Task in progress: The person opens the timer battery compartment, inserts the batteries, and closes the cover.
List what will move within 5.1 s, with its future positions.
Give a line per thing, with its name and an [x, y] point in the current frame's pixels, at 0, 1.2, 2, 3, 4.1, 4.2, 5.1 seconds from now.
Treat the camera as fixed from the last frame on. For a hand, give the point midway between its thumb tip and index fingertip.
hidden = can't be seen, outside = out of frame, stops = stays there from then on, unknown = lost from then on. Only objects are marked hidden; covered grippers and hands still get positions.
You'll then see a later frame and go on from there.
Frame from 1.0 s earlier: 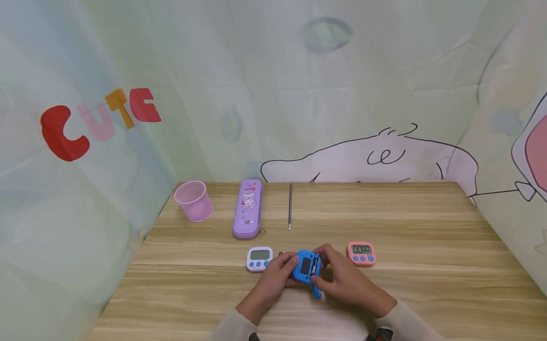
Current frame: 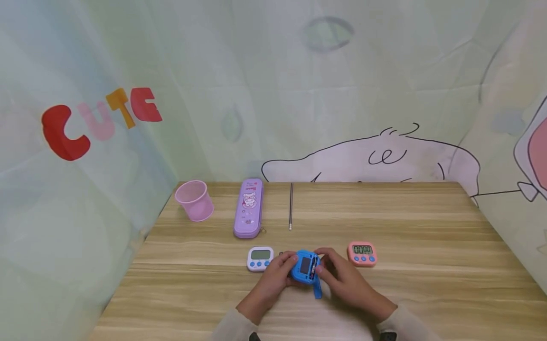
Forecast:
blue battery cover: [317, 289] [317, 286] [320, 285] [324, 265] [318, 264] stops
right hand: [304, 258] [306, 280] [308, 284] [313, 259] [308, 255] stops

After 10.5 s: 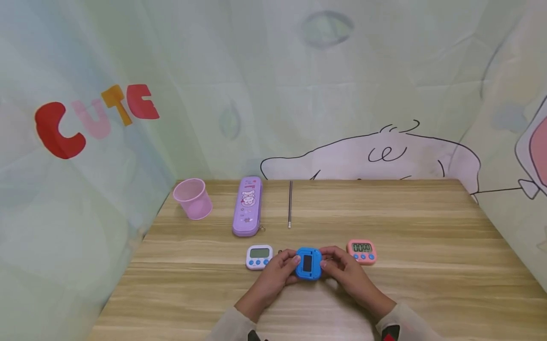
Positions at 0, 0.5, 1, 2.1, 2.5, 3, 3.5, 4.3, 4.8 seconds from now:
blue digital timer: [309, 263] [308, 264] [308, 262] [308, 259] [310, 252] [309, 252] [308, 254] [310, 257] [313, 258]
left hand: [291, 254] [291, 255] [290, 251] [288, 246] [287, 244] [287, 244] [287, 245] [289, 248] [291, 249]

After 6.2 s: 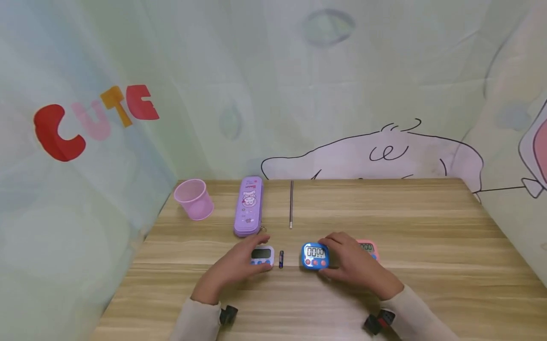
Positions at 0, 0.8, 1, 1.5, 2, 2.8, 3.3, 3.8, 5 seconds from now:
white digital timer: [262, 257] [261, 257] [261, 257] [262, 257] [263, 256] [270, 248] [286, 253] [294, 258] [295, 258]
left hand: [260, 249] [253, 255] [252, 255] [252, 254] [253, 252] [261, 245] [276, 250] [283, 254] [284, 252]
right hand: [308, 255] [309, 255] [309, 254] [308, 254] [308, 245] [301, 249] [295, 255] stops

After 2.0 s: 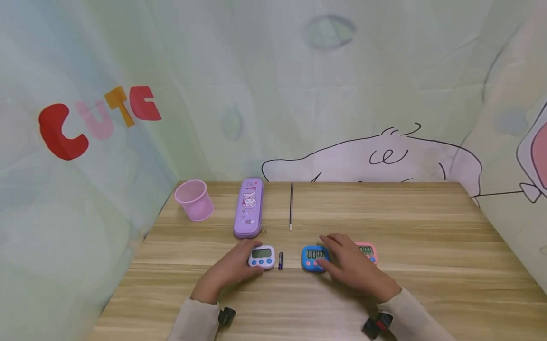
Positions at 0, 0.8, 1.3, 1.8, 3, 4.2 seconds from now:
white digital timer: [262, 257] [270, 249] [286, 255] [293, 259] [295, 259] [297, 263]
left hand: [253, 253] [261, 246] [276, 251] [283, 255] [284, 254] [288, 259]
right hand: [307, 247] [301, 250] [295, 256] stops

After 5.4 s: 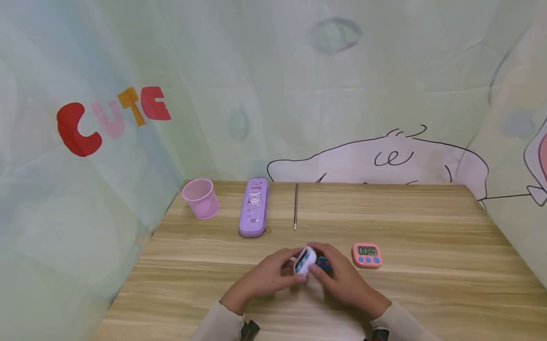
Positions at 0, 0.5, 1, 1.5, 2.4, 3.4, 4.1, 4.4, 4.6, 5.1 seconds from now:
white digital timer: [304, 261] [306, 257] [305, 253] [303, 256] [304, 270] [305, 278] stops
left hand: [294, 260] [291, 255] [290, 251] [288, 253] [290, 266] [292, 275] stops

